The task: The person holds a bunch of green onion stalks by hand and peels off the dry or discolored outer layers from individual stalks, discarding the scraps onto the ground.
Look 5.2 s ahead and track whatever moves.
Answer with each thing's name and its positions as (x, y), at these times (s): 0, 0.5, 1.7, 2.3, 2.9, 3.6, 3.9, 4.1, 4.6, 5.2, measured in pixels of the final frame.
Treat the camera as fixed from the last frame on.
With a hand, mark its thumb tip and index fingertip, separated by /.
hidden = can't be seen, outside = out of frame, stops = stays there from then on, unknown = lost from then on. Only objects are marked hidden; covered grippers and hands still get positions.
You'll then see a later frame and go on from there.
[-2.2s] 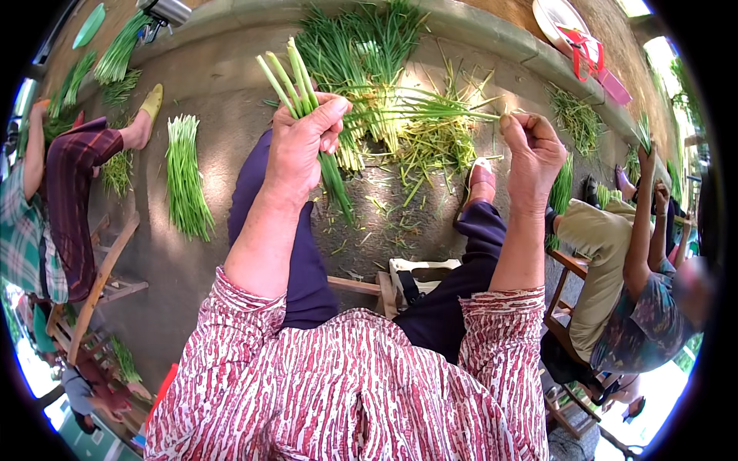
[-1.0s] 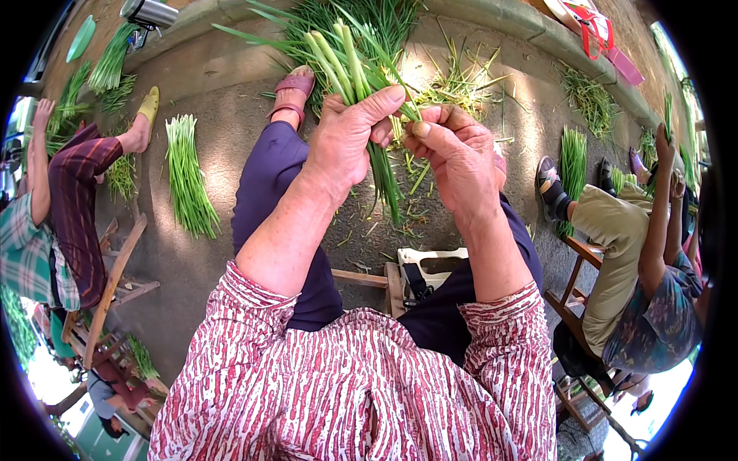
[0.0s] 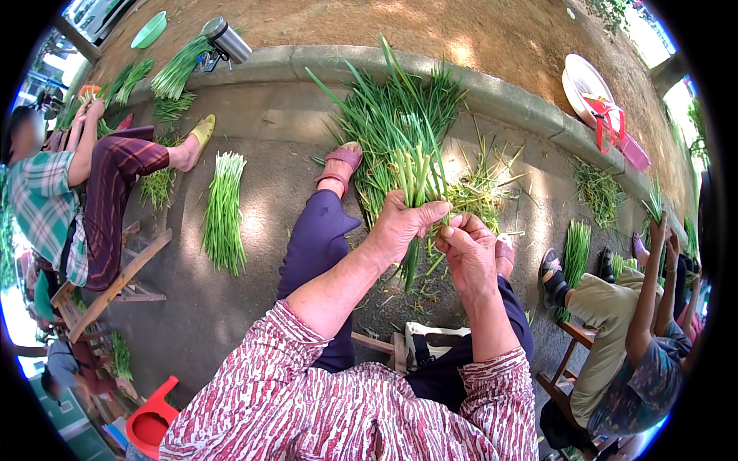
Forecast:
bunch of green onion stalks: (415, 207) (410, 207) (380, 193) (388, 197) (375, 194) (404, 200) (406, 209) (426, 223) (425, 223) (410, 215)
single green onion stalk: (434, 156) (434, 163) (404, 183) (410, 185) (400, 182) (425, 171) (445, 185) (443, 206) (445, 217) (432, 230)
left hand: (447, 205)/(440, 206) (442, 201)/(433, 208) (406, 174)/(400, 173) (416, 180)/(410, 176) (394, 166)/(389, 169) (435, 197)/(431, 194) (446, 221)/(438, 211) (441, 227)/(451, 206) (438, 228)/(438, 218) (441, 217)/(440, 228)
right hand: (447, 226)/(451, 224) (445, 230)/(450, 230) (456, 233)/(465, 236) (443, 224)/(445, 215) (483, 229)/(479, 225) (452, 221)/(446, 230) (471, 218)/(464, 227) (462, 229)/(459, 236) (495, 231)/(487, 228) (486, 212)/(485, 206)

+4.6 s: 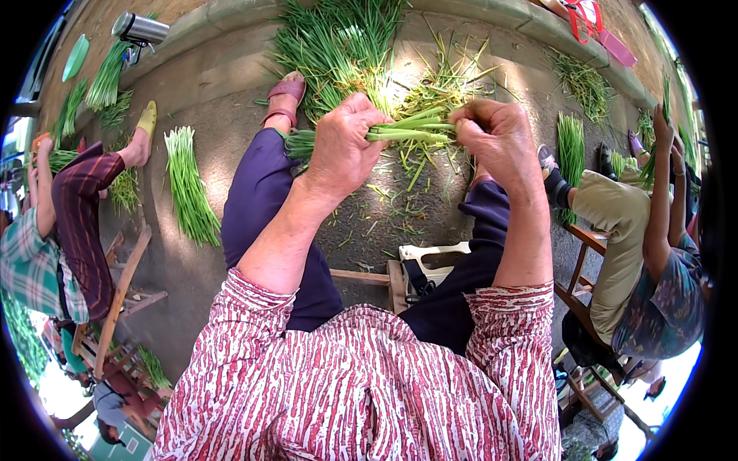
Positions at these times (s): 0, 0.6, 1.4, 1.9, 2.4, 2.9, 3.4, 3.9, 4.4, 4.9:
bunch of green onion stalks: (375, 133) (347, 126) (362, 142) (299, 125) (292, 126) (295, 122) (291, 122) (270, 114) stops
single green onion stalk: (398, 119) (380, 137) (384, 170) (315, 118) (304, 114) (309, 112) (311, 111) (282, 109) stops
left hand: (392, 135)/(390, 122) (386, 119)/(391, 132) (399, 152)/(396, 167) (279, 62)/(294, 72) (239, 65)/(253, 72) (246, 64)/(262, 73) (254, 71)/(266, 78) (189, 86)/(202, 85) (163, 97)/(173, 96) (162, 97)/(172, 95)
right hand: (465, 125)/(455, 123) (447, 102)/(445, 96) (451, 106)/(443, 94) (500, 82)/(483, 81) (416, 165)/(407, 155) (386, 167)/(384, 153) (393, 147)/(395, 156) (525, 72)/(524, 73) (512, 87)/(512, 89) (464, 140)/(439, 152)

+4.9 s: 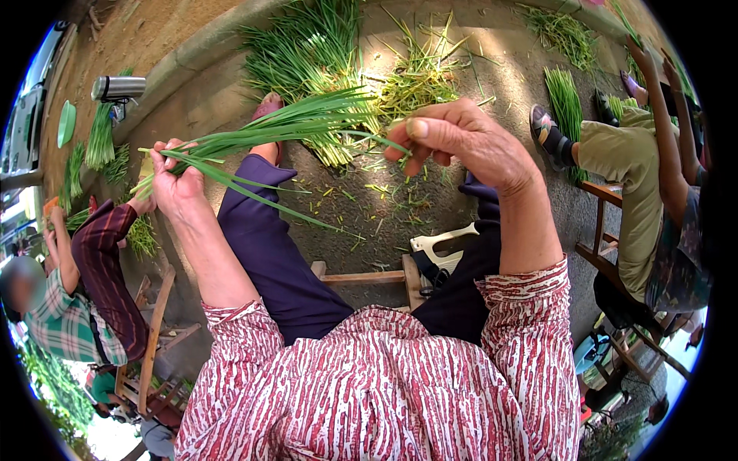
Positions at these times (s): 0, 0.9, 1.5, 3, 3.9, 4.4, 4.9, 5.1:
bunch of green onion stalks: (248, 136) (229, 137) (226, 138) (278, 147) (285, 138) (236, 147) (248, 152) (245, 156)
single green onion stalk: (259, 127) (238, 125) (230, 133) (292, 129) (325, 150) hidden hidden hidden
left hand: (149, 148)/(156, 145) (140, 151)/(149, 151) (139, 154)/(150, 152) (275, 110)/(286, 114) (302, 113)/(311, 123) (156, 136)/(176, 142) (141, 149)/(159, 157) (133, 153)/(154, 163)
right hand: (410, 121)/(396, 139) (464, 73)/(475, 70) (408, 210)/(391, 196) (336, 160)/(338, 137) (349, 158)/(349, 149) (440, 73)/(428, 67) (481, 62)/(463, 52) (481, 51)/(459, 58)

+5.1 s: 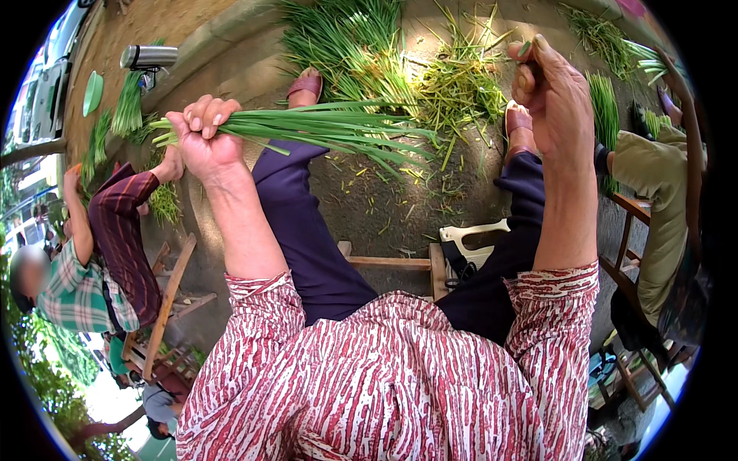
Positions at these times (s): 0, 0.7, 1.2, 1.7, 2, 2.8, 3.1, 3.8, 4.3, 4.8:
bunch of green onion stalks: (283, 124) (271, 131) (257, 136) (266, 132) (246, 140) (255, 150) (261, 151) (262, 148) (258, 148) (274, 148)
single green onion stalk: hidden hidden hidden hidden hidden hidden hidden hidden (413, 101) (405, 79)
left hand: (163, 113)/(185, 124) (160, 113)/(181, 127) (195, 94)/(212, 112) (238, 87)/(254, 112) (244, 110)/(257, 137) (232, 126)/(248, 150) (237, 124)/(253, 149) (237, 120)/(253, 145) (238, 121)/(254, 146) (263, 111)/(288, 118)
right hand: (538, 42)/(515, 46) (532, 53)/(520, 38) (490, 68)/(490, 50) (443, 89)/(438, 84) (424, 90)/(420, 80) (384, 113)/(378, 103) (393, 132)/(391, 116) (475, 114)/(488, 110) (423, 142)/(428, 139) (418, 119)/(417, 119)

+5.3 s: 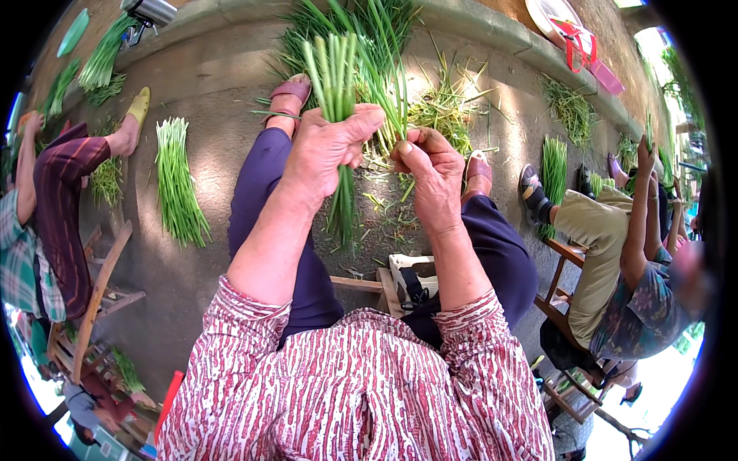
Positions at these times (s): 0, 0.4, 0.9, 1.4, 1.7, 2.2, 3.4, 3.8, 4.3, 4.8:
bunch of green onion stalks: (340, 127) (351, 122) (320, 115) (354, 114) (341, 120) (304, 123) (321, 114) (325, 112) (309, 110) (316, 111)
single green onion stalk: (390, 92) (371, 108) (358, 100) (382, 112) (369, 115) (329, 99) (368, 125) (369, 122) (347, 101) (353, 96)
left hand: (377, 113)/(375, 115) (385, 108)/(378, 105) (336, 73)/(342, 83) (388, 100)/(385, 105) (371, 98)/(368, 98) (311, 76)/(319, 87) (356, 124)/(373, 117) (358, 119)/(375, 112) (318, 96)/(339, 86) (326, 88)/(344, 83)
right hand: (404, 144)/(402, 137) (409, 154)/(404, 152) (484, 136)/(474, 139) (418, 147)/(415, 147) (422, 150)/(419, 148) (471, 142)/(467, 137) (447, 126)/(434, 117) (436, 150)/(426, 156) (495, 128)/(490, 113) (453, 138)/(438, 138)

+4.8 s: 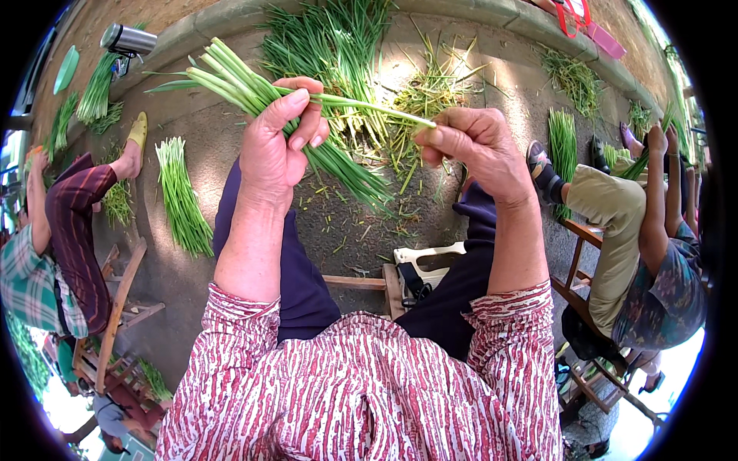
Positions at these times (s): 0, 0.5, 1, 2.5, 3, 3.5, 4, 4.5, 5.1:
bunch of green onion stalks: (288, 121) (287, 133) (292, 130) (314, 136) (310, 116) (296, 117) (239, 143) (242, 149) (238, 150)
single green onion stalk: (323, 99) (307, 95) (312, 95) (342, 100) (379, 125) (352, 134) (296, 122) (293, 116) (289, 119)
left hand: (295, 95)/(314, 87) (288, 87)/(299, 88) (293, 85)/(304, 87) (322, 87)/(338, 91) (359, 117)/(359, 109) (332, 103)/(332, 105) (185, 91)/(199, 84) (161, 99)/(174, 91) (152, 103)/(165, 94)
right hand: (437, 129)/(423, 130) (485, 113)/(471, 67) (549, 79)/(512, 31) (392, 117)/(391, 88) (439, 95)/(435, 99) (470, 84)/(449, 82) (494, 88)/(477, 83) (481, 106)/(465, 104) (438, 157)/(426, 156)

